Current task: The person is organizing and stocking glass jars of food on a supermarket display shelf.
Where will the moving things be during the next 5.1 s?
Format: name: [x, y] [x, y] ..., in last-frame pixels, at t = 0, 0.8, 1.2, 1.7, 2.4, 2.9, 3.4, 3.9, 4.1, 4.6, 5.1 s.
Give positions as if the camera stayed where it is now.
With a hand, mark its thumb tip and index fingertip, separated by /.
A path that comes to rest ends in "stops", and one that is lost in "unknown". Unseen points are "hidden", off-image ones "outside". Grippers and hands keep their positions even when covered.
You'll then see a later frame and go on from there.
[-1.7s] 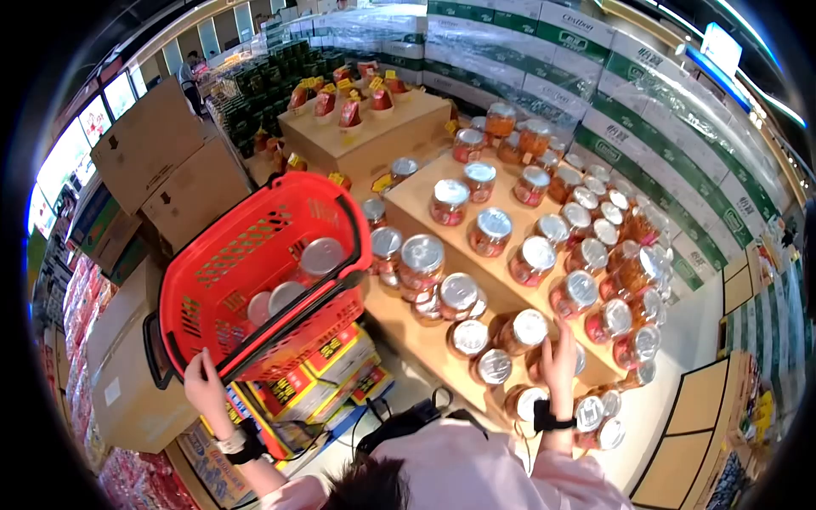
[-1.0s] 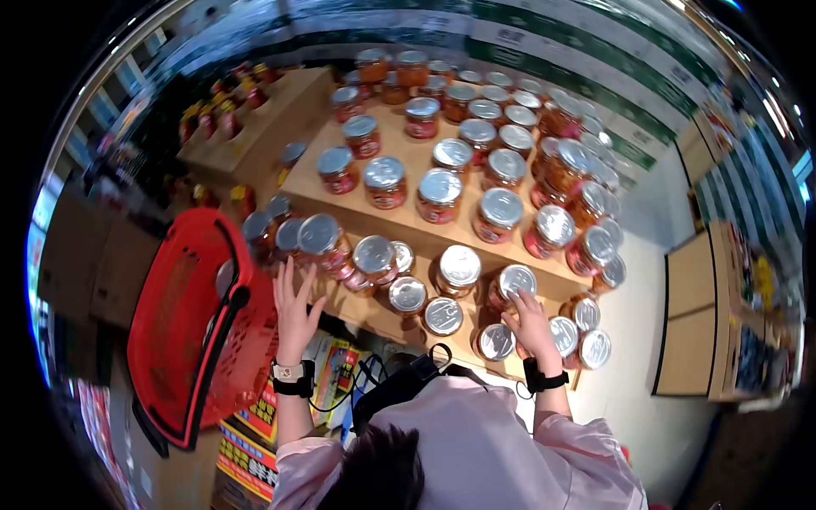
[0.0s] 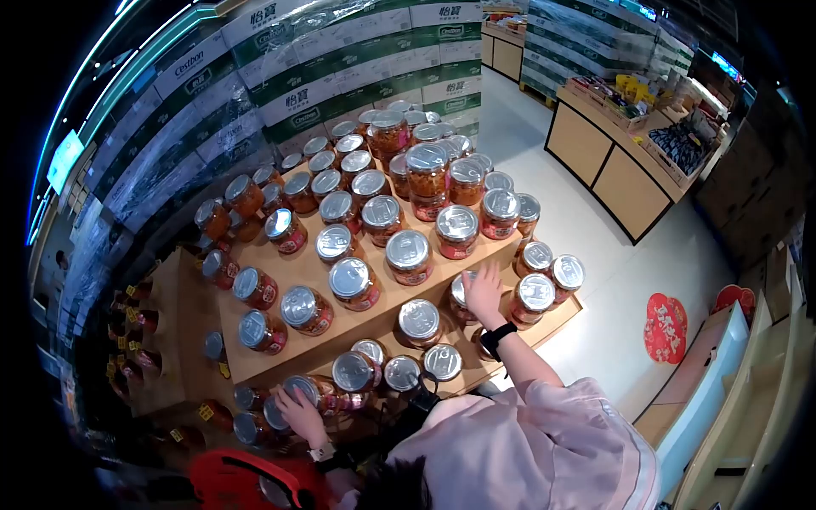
left hand: [295, 390]/[279, 387] [294, 390]/[277, 387] [294, 392]/[276, 387] [293, 392]/[276, 387] [293, 392]/[276, 387] [293, 392]/[276, 389] [292, 392]/[276, 389] [290, 392]/[274, 390] [290, 393]/[274, 391] [290, 391]/[274, 390] [265, 358]/[245, 358]

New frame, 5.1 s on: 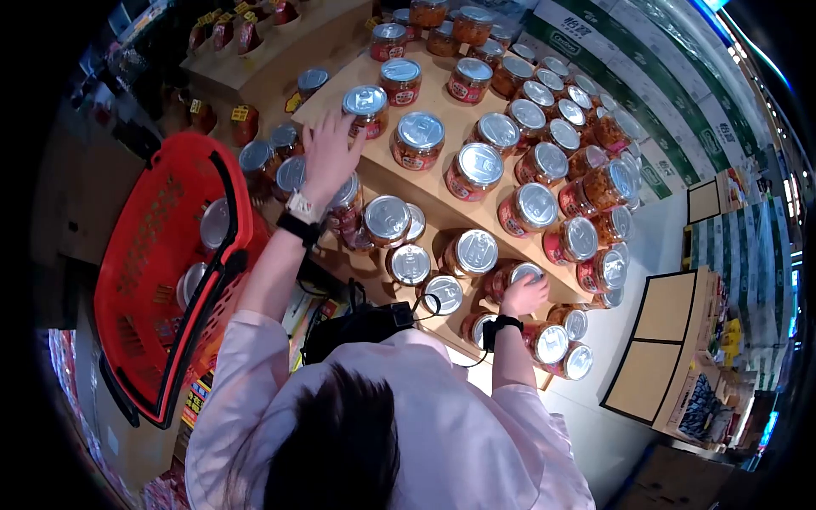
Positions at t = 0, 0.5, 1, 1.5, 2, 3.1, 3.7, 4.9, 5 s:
silver-lidded food jar with red label: [389, 41] [389, 41] [389, 41] [392, 42] [373, 27] [247, 494] [106, 264] [117, 385] hidden
left hand: [361, 131]/[345, 111] outside [371, 21]/[369, 3] [399, 44]/[389, 19] [385, 22]/[367, 2] unknown

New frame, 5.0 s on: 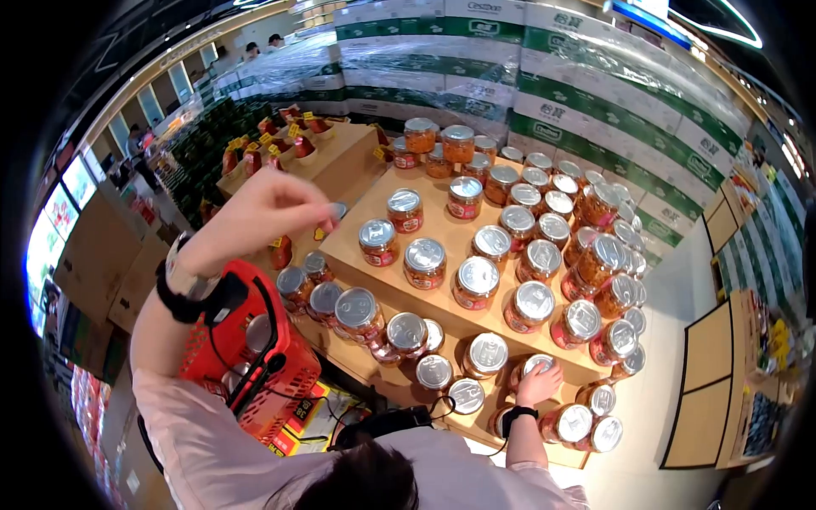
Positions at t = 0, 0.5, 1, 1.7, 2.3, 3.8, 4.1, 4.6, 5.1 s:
silver-lidded jar of orange food: [458, 144] [458, 144] [458, 144] [460, 142] [449, 80] [431, 200] [444, 200] [449, 223] [442, 228]
left hand: [323, 207]/[327, 219] [369, 106]/[360, 114] [405, 131]/[402, 118] [473, 140]/[450, 121] [438, 66]/[421, 48] [444, 198]/[420, 142] [456, 196]/[433, 148] [455, 231]/[446, 192] [429, 277]/[442, 233]
right hand: [543, 364]/[557, 363] [545, 364]/[558, 362] [545, 362]/[558, 359] [544, 363]/[558, 359] [545, 363]/[559, 359] [556, 415]/[571, 413] [555, 407]/[573, 404] [547, 386]/[563, 385] [544, 379]/[564, 375]

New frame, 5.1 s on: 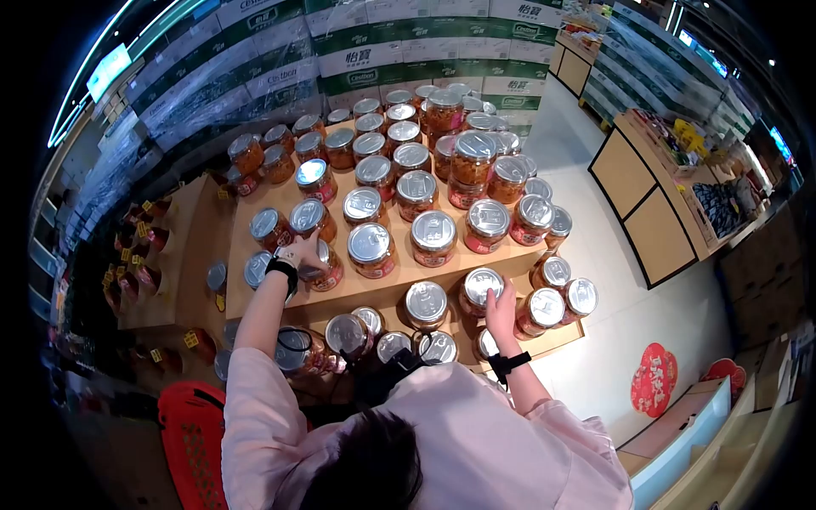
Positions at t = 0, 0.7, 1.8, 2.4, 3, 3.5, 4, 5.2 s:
silver-lidded food jar with red label: [320, 265] [126, 254] hidden hidden [228, 483] [228, 483] [228, 483] hidden
left hand: [328, 276]/[314, 228] [112, 289]/[74, 240] [174, 469]/[150, 448] [153, 436]/[137, 403] unknown
right hand: [491, 292]/[505, 277] [504, 305]/[515, 290] [459, 310]/[469, 290] [467, 305]/[477, 284] [468, 301]/[476, 280] [466, 307]/[472, 287] [465, 309]/[471, 292] [464, 299]/[475, 290]

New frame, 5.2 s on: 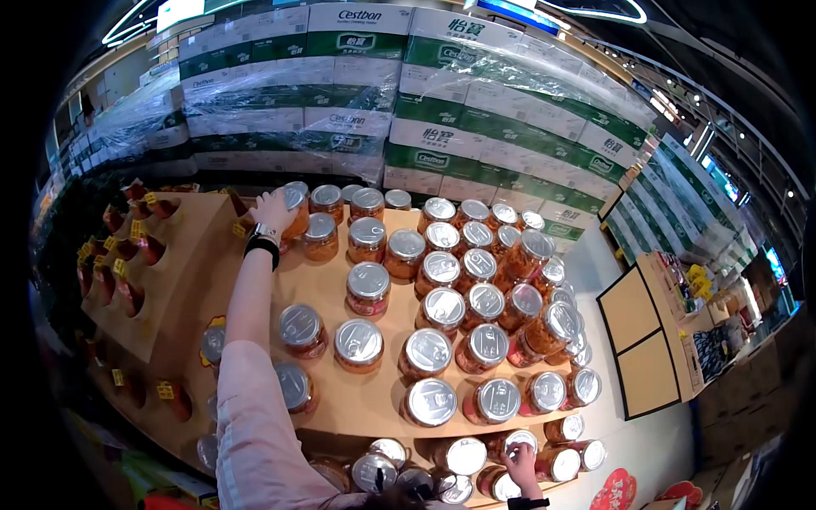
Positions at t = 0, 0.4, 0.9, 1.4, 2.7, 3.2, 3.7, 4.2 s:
silver-lidded jar of orange food: [292, 212] [292, 211] [246, 232] [222, 284] [323, 289] [304, 295] stops
silver-lidded food jar with red label: [274, 233] [274, 233] [274, 233] [274, 233] [274, 233] [275, 231] [276, 234] [268, 205]
left hand: [295, 213]/[277, 191] [307, 203]/[280, 180] [234, 231]/[239, 182] [224, 298]/[214, 239] [329, 299]/[331, 252] [291, 245]/[276, 218] [288, 234]/[271, 207] [279, 203]/[254, 181]
right hand: [501, 457]/[512, 449] [507, 454]/[514, 448] [511, 452]/[515, 448] [512, 452]/[515, 449] [522, 445]/[515, 448] stops

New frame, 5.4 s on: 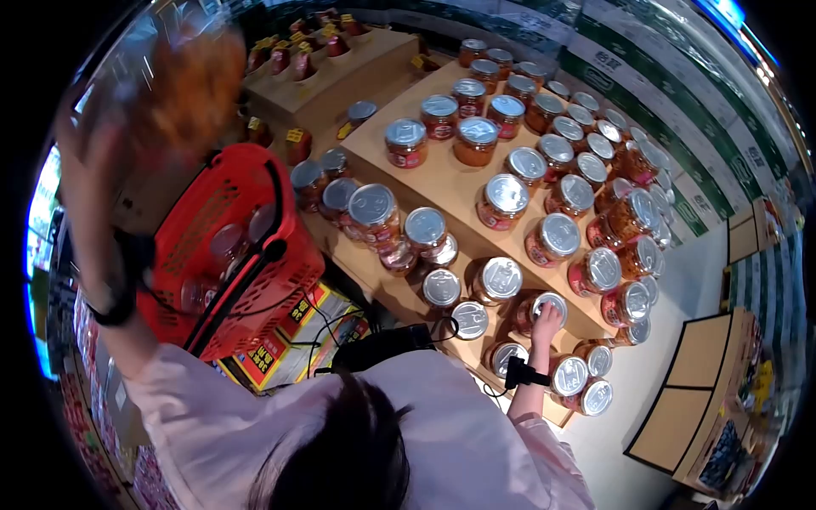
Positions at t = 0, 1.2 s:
silver-lidded food jar with red label: [172, 96] [199, 285]

